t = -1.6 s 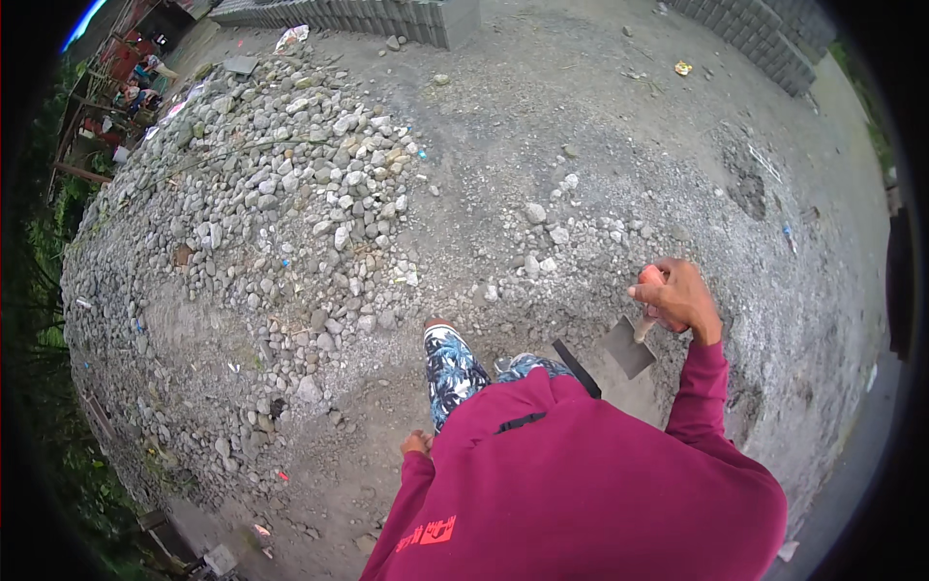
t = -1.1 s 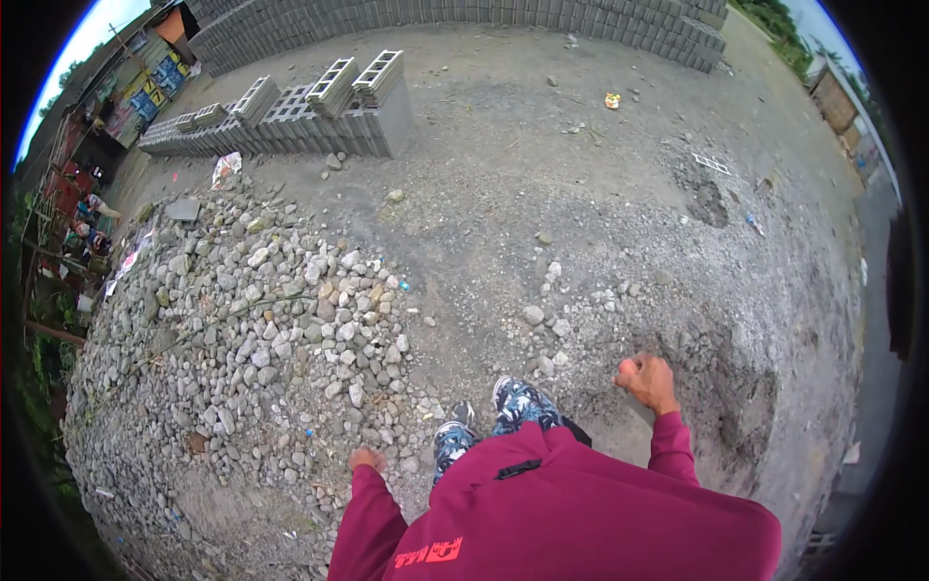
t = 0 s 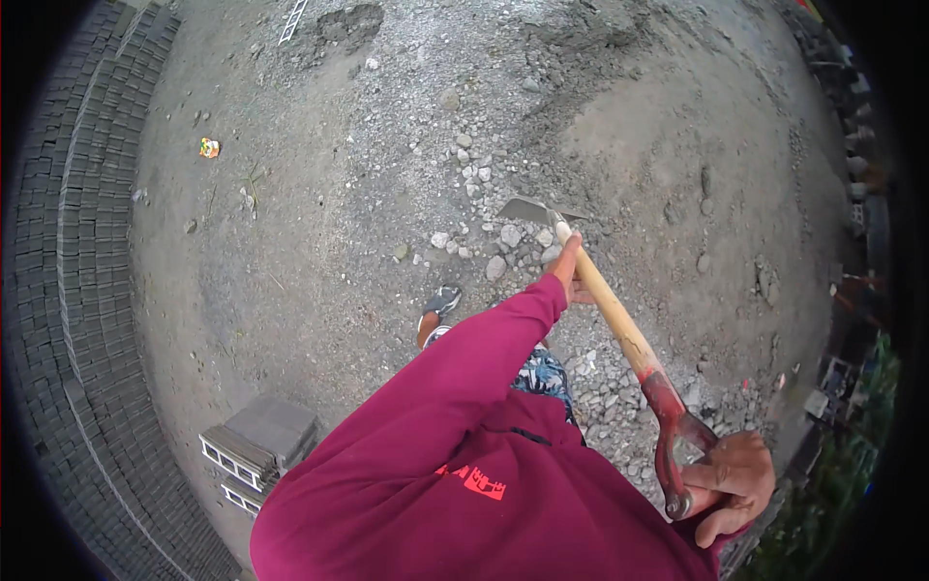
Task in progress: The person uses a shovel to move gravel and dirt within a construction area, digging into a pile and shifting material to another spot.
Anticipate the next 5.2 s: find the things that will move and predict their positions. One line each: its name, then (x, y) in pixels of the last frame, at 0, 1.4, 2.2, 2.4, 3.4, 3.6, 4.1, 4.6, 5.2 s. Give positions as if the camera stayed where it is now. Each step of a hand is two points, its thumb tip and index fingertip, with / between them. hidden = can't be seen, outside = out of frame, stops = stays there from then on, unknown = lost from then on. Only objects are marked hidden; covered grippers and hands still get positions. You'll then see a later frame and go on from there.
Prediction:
wooden shovel with red D-handle: (610, 308) (484, 252) (523, 328) (509, 358) (520, 409) (558, 387) (499, 432) (480, 344) (503, 403)
left hand: (571, 240)/(571, 264) (490, 268)/(479, 265) (521, 345)/(511, 337) (504, 373)/(495, 367) (502, 423)/(493, 406) (540, 394)/(533, 379) (478, 447)/(474, 427) (483, 306)/(473, 309) (509, 411)/(504, 415)
right hand: (690, 535)/(688, 470) (501, 412)/(507, 396) (511, 473)/(514, 460) (499, 494)/(500, 484) (474, 537)/(475, 526) (503, 505)/(502, 497) (454, 556)/(452, 546) (502, 441)/(501, 427) (529, 536)/(532, 521)

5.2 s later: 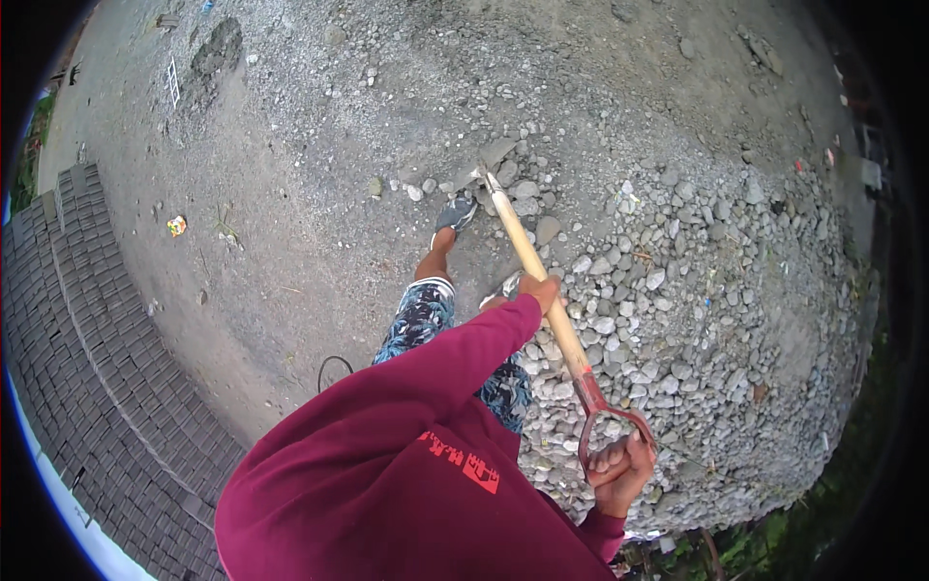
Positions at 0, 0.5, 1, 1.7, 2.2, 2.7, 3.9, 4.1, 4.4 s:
wooden shovel with red D-handle: (534, 267) (483, 297) (579, 331) (560, 299) (601, 294) (578, 336) (652, 247) (633, 282) (593, 361)
left hand: (555, 278)/(552, 287) (469, 262)/(467, 268) (593, 330)/(587, 339) (561, 323)/(549, 321) (598, 308)/(583, 301) (555, 341)/(541, 333) (628, 264)/(613, 248) (609, 291)/(598, 280) (573, 372)/(559, 360)
right hand: (637, 436)/(635, 412) (570, 370)/(569, 355) (661, 483)/(664, 461) (585, 478)/(581, 474) (596, 474)/(597, 459) (571, 489)/(566, 487) (613, 402)/(605, 402) (596, 419)/(590, 419) (563, 503)/(559, 497)

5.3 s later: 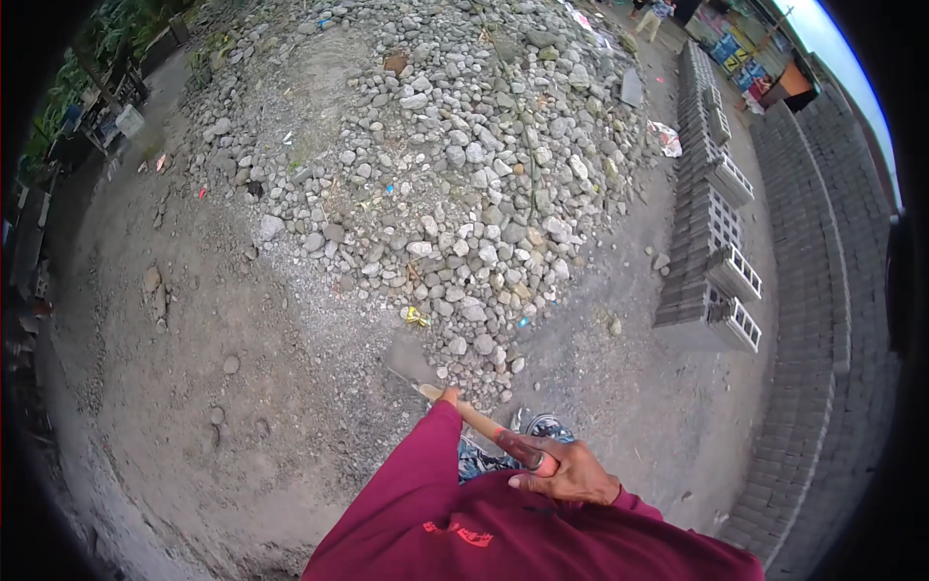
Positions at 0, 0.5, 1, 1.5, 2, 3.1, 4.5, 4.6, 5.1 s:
wooden shovel with red D-handle: (472, 415) (492, 480) (489, 539) (472, 450) (455, 423) (536, 411) (554, 510) (562, 510) (568, 498)
left hand: (453, 388)/(456, 393) (472, 442)/(470, 446) (494, 517)/(490, 518) (474, 429)/(472, 429) (461, 396)/(459, 397) (543, 370)/(539, 372) (558, 495)/(554, 497) (567, 492)/(563, 495) (568, 481)/(565, 486)
right hand: (525, 478)/(528, 448) (567, 568)/(573, 557) outside (497, 560)/(493, 558) (465, 530)/(462, 529) (539, 551)/(535, 548) outside outside (640, 572)/(635, 574)

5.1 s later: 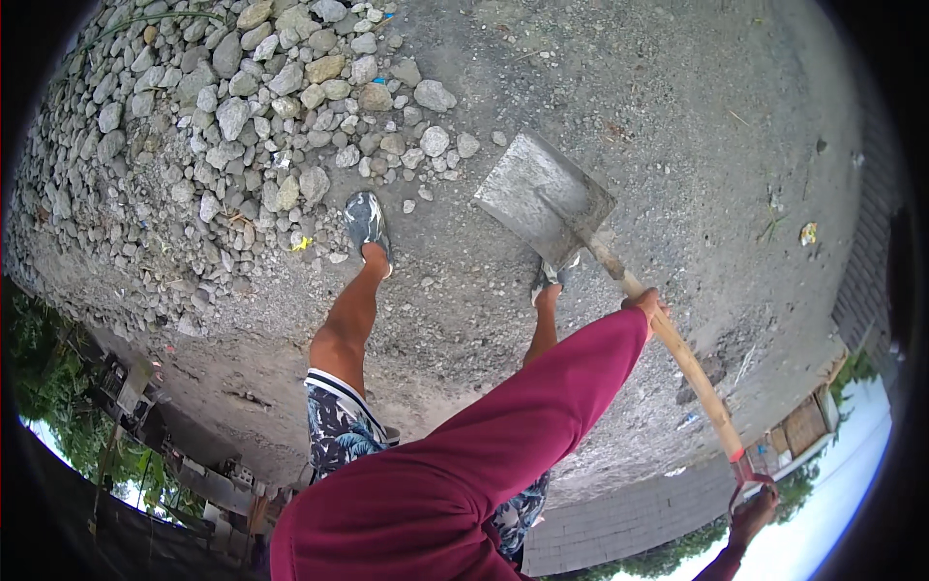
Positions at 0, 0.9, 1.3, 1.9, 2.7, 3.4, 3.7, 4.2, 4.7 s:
wooden shovel with red D-handle: (663, 330) (495, 249) (535, 315) (499, 371) (427, 429) (579, 339) (433, 270) (432, 281) (528, 354)
left hand: (656, 285)/(655, 293) (459, 189)/(459, 193) (510, 260)/(504, 260) (481, 253)/(480, 257) (381, 384)/(396, 368) (568, 297)/(566, 300) (418, 224)/(417, 225) (392, 227)/(393, 229) (500, 301)/(498, 301)
right hand: (770, 481)/(764, 480) (631, 356)/(627, 356) (646, 415)/(641, 417) (616, 534)/(605, 529) (664, 465)/(669, 458) (698, 483)/(694, 476) (579, 391)/(576, 393) (597, 369)/(591, 368) (658, 451)/(653, 446)

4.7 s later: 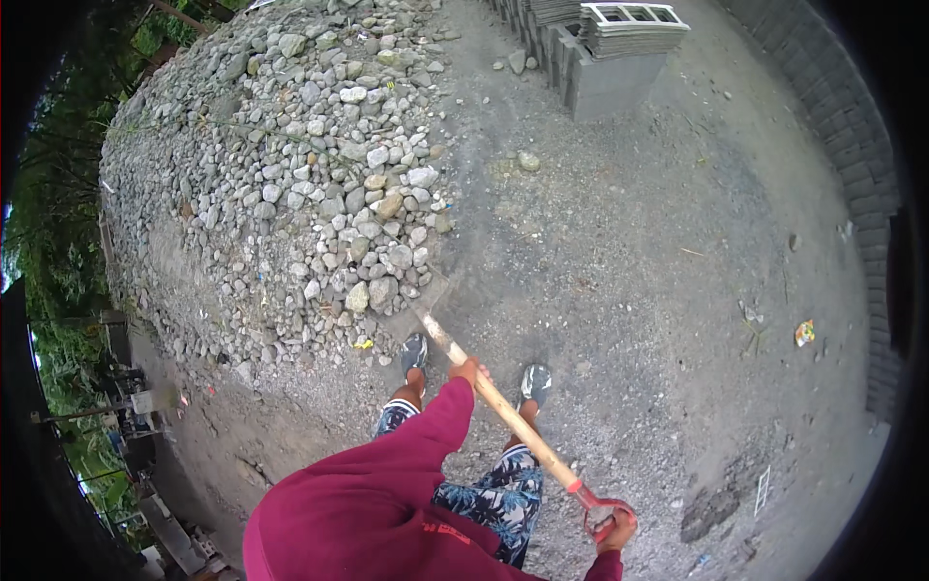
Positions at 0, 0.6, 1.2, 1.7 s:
wooden shovel with red D-handle: (491, 394) (377, 235) (323, 360) (405, 460)
left hand: (476, 358)/(476, 360) (384, 191)/(386, 199) (325, 322)/(336, 329) (393, 419)/(395, 424)
right hand: (620, 510)/(615, 507) (465, 425)/(468, 405) (429, 459)/(443, 448) (543, 580)/(539, 578)

